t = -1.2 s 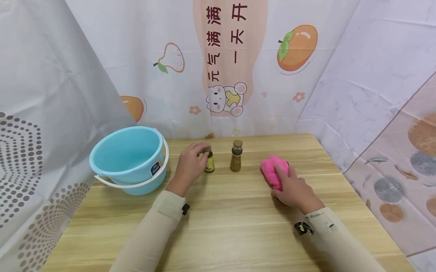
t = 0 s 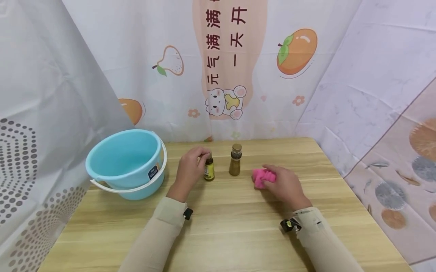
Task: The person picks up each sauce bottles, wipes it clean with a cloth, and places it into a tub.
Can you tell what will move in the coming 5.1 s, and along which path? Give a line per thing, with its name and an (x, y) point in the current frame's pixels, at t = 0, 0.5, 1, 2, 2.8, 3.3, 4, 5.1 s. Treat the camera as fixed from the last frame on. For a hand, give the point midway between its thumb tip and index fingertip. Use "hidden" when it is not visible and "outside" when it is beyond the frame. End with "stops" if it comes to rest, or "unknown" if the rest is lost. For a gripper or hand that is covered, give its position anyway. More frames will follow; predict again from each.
small dark sauce bottle with yellow label: (209, 168) (209, 175) (210, 179) stops
pink cloth: (263, 178) (246, 175) (230, 168) (223, 173) (223, 178) (222, 177) (223, 168) (222, 176)
left hand: (208, 154) (207, 162) (209, 168) stops
right hand: (262, 177) (246, 174) (228, 166) (220, 173) (219, 179) (219, 177) (220, 168) (219, 176)

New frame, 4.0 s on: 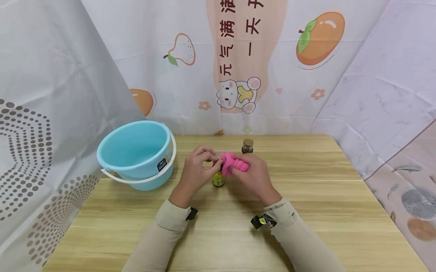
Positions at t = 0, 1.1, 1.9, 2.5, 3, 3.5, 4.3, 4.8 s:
pink cloth: (233, 164) (231, 172) (231, 176) (231, 172) (232, 168) (232, 167) (232, 172) (231, 175)
right hand: (229, 163) (228, 171) (228, 175) (229, 171) (229, 167) (229, 166) (229, 172) (228, 175)

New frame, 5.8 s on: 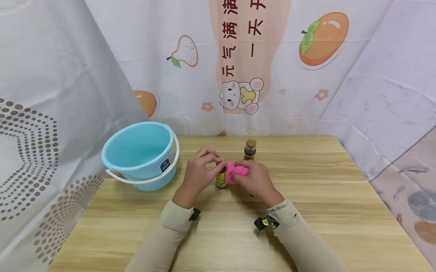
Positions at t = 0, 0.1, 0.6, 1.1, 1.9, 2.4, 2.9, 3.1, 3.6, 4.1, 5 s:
pink cloth: (234, 172) (235, 170) (235, 161) (234, 164) (234, 172) (233, 174) (234, 171) (234, 169) (234, 164) (233, 169) (233, 175)
right hand: (231, 171) (232, 170) (233, 161) (229, 166) (229, 173) (228, 176) (229, 172) (229, 169) (229, 166) (228, 170) (229, 176)

